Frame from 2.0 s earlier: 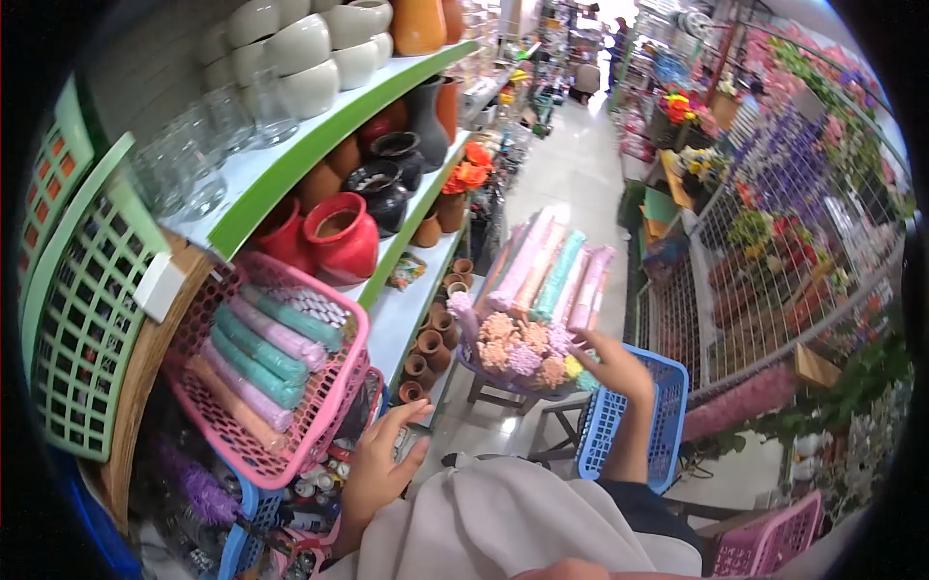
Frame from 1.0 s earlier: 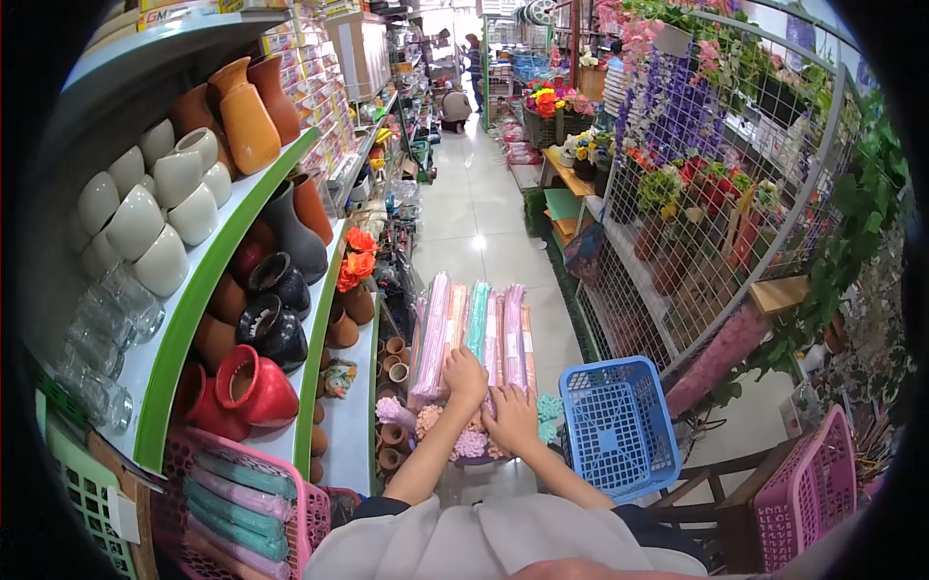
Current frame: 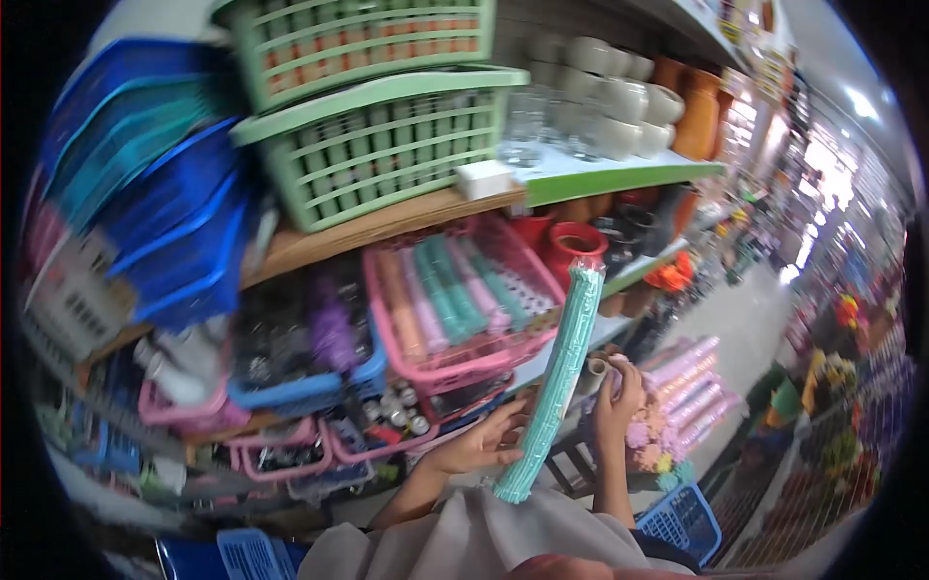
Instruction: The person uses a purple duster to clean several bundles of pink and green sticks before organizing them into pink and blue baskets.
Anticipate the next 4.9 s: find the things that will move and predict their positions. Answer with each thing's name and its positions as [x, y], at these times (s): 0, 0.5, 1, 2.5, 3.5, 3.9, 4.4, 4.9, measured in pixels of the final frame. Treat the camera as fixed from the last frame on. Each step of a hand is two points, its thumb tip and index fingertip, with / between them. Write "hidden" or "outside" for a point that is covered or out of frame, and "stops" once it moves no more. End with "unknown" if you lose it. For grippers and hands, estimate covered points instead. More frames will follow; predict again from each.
mint green stick bundle: [559, 383] [329, 492] [270, 528] [274, 534] [281, 523] [278, 518] [278, 528] [276, 528]
purple duster: [331, 322] [324, 309] [332, 366] [330, 425] [367, 501] [338, 449] [354, 490] [375, 540]
left hand: [522, 457]/[532, 400] [347, 562]/[327, 507] [288, 573]/[281, 532] [261, 540]/[289, 537] [273, 536]/[298, 531] [274, 530]/[284, 515] [266, 528]/[291, 520] [264, 530]/[302, 526]
right hand: [609, 376]/[613, 365] [327, 366]/[348, 338] [407, 457]/[411, 421] [394, 487]/[413, 459] [423, 511]/[422, 478] [403, 497]/[414, 468] [411, 504]/[415, 479] [426, 529]/[423, 503]

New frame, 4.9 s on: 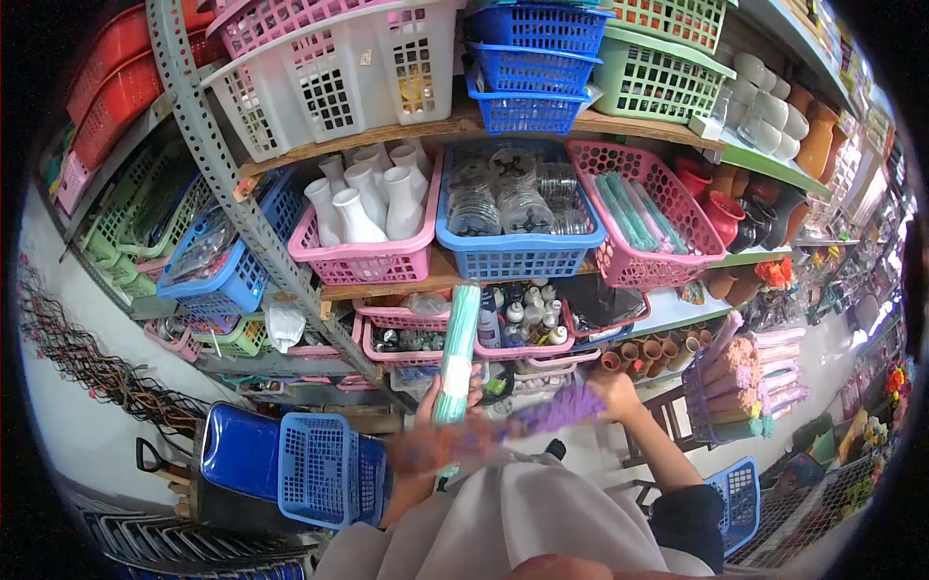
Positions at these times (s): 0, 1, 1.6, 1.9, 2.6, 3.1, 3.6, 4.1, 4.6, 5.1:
mint green stick bundle: [457, 374] [509, 318] [578, 234] [664, 223] [674, 227] [667, 236] [659, 238] [660, 234] [657, 233] [655, 227]
purple duster: [508, 426] [588, 193] [571, 202] [562, 198] stops
left hand: [438, 377]/[481, 379] [491, 326]/[523, 322] [581, 234]/[583, 227] [677, 243]/[645, 199] [665, 235]/[656, 228] [669, 233]/[656, 219] [664, 234]/[653, 218] [661, 235]/[646, 206] [664, 233]/[645, 210] [664, 242]/[652, 227]
right hand: [583, 410]/[588, 381] [616, 224]/[628, 200] [612, 205]/[603, 184] [668, 201]/[647, 194] [665, 186]/[663, 173] [650, 199]/[649, 187] [662, 201]/[653, 188] [660, 202]/[647, 190] [660, 206]/[644, 194] [676, 243]/[663, 237]

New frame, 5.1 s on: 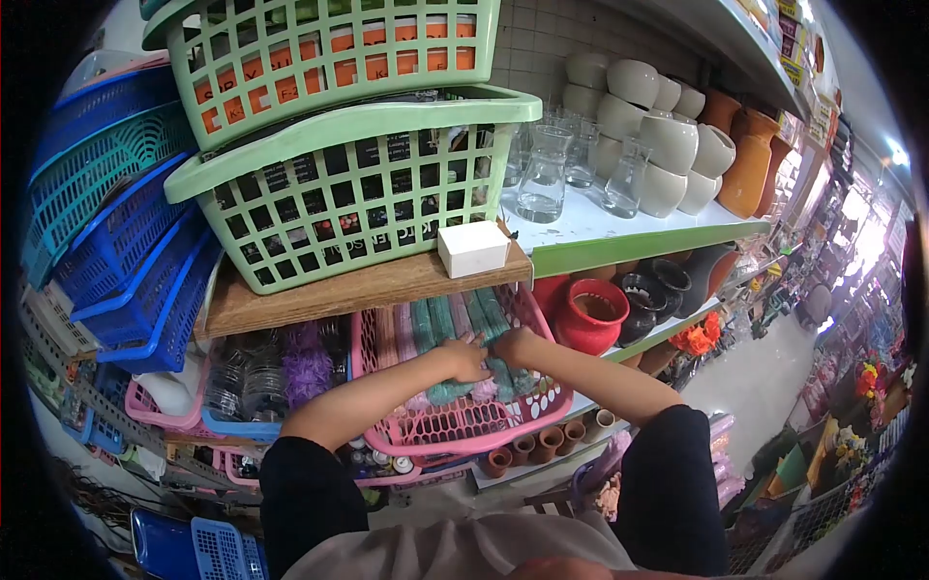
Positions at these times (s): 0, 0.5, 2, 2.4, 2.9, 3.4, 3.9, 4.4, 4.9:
light pink stick bundle: hidden hidden [624, 452] [624, 452] [627, 452] [614, 447] [634, 448] [445, 554] outside
left hand: [492, 377]/[484, 350] [490, 383]/[487, 351] [580, 497]/[594, 452] [636, 520]/[650, 493] [615, 465]/[618, 435] [616, 456]/[613, 444] [632, 461]/[628, 434] [399, 561]/[450, 541] outside
right hand: [516, 370]/[501, 360] [528, 372]/[496, 359] [694, 522]/[708, 496] [667, 535]/[679, 518] [635, 512]/[651, 492] unknown

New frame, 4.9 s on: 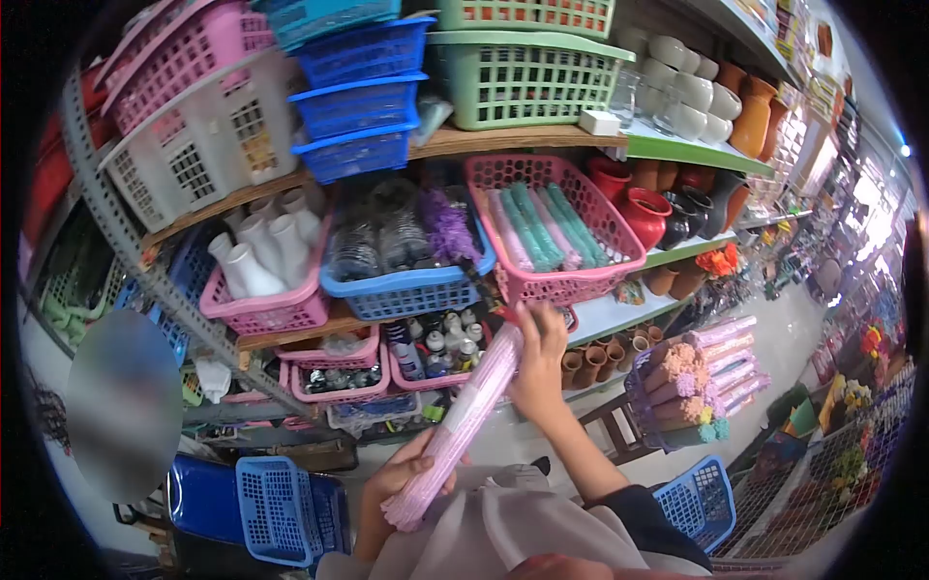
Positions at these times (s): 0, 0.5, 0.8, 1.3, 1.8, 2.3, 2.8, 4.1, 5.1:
purple duster: [447, 229] [443, 221] [486, 256] [460, 480] [464, 444] [459, 355] [460, 384] [447, 425] [442, 211]
light pink stick bundle: [460, 428] [374, 442] [368, 443] [393, 393] [405, 407] [402, 421] [402, 420] [398, 424] [371, 405]
left hand: [432, 462]/[461, 435] [363, 480]/[373, 447] [349, 469]/[366, 448] [385, 436]/[410, 425] [382, 430]/[414, 422] [383, 436]/[409, 426] [381, 427]/[417, 421] [369, 425]/[408, 415] [351, 411]/[380, 406]
right hand: [500, 355]/[519, 308] [464, 260]/[477, 243] [524, 337]/[543, 311] [556, 446]/[558, 425] [554, 417]/[551, 401] [549, 397]/[547, 378] [554, 403]/[549, 381] [543, 410]/[538, 391] [457, 243]/[465, 214]

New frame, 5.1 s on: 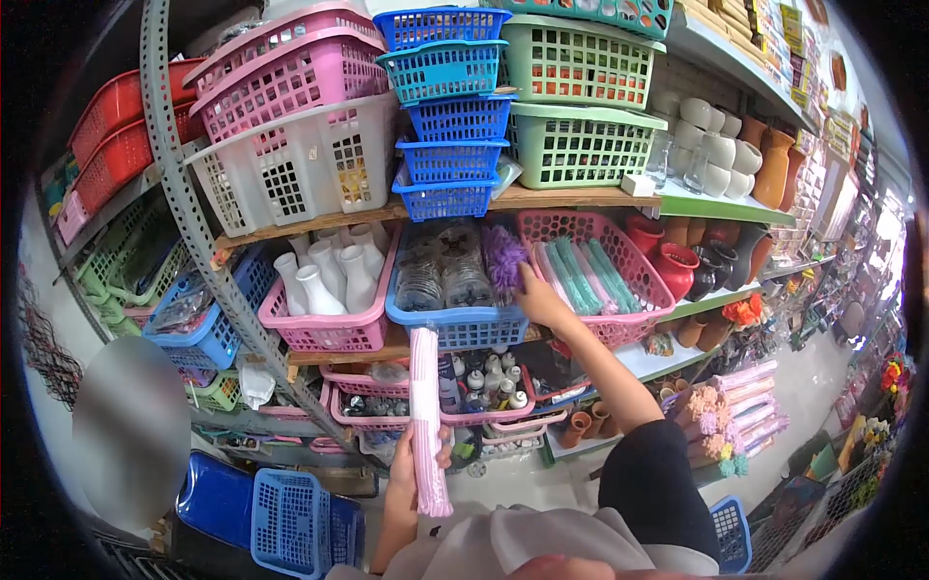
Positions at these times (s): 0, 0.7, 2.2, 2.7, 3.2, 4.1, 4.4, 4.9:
light pink stick bundle: [427, 420] [523, 313] [539, 294] [547, 282] stops
peach stick bundle: hidden hidden hidden hidden [713, 374] [697, 404] [691, 403] [683, 385]
left hand: [409, 423]/[436, 421] [525, 327]/[512, 303] [594, 298]/[572, 311] [596, 295]/[580, 299] [632, 392]/[641, 367] [683, 426]/[686, 398] [686, 423]/[688, 405] [677, 400]/[677, 388]
right hand: [514, 285]/[522, 261] [540, 273]/[532, 279] [528, 244]/[525, 227] [571, 276]/[562, 266] [647, 376]/[647, 360] [719, 411]/[723, 403] [705, 399]/[720, 386] [704, 398]/[721, 386]

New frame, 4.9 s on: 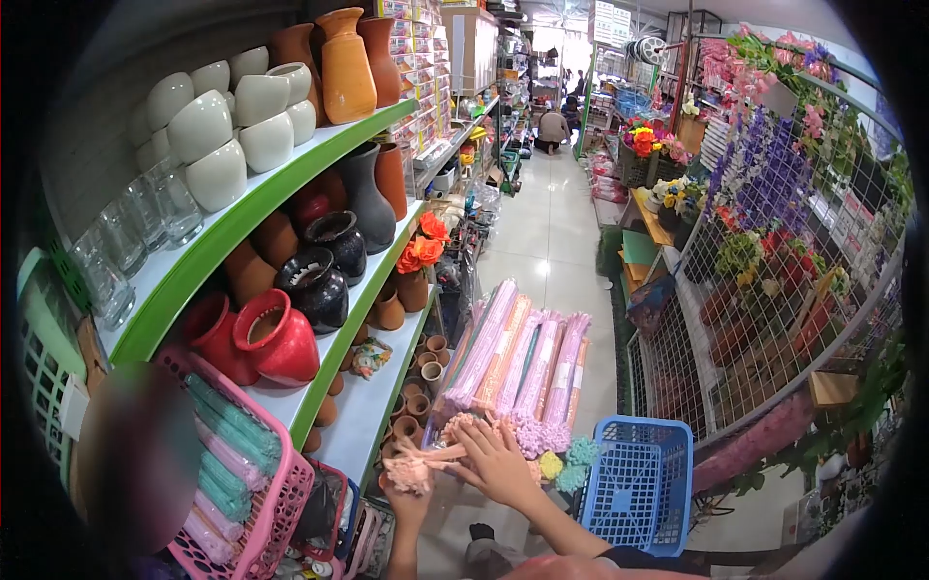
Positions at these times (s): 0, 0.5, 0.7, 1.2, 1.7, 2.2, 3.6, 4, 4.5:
purple duster: outside outside outside outside outside outside [153, 573] outside outside
peach stick bundle: [415, 468] [362, 577] outside outside hidden hidden hidden hidden hidden
left hand: [430, 475]/[415, 464] [380, 576]/[350, 568] outside outside outside unknown
right hand: [456, 467]/[461, 429] [433, 535]/[426, 504] outside outside unknown

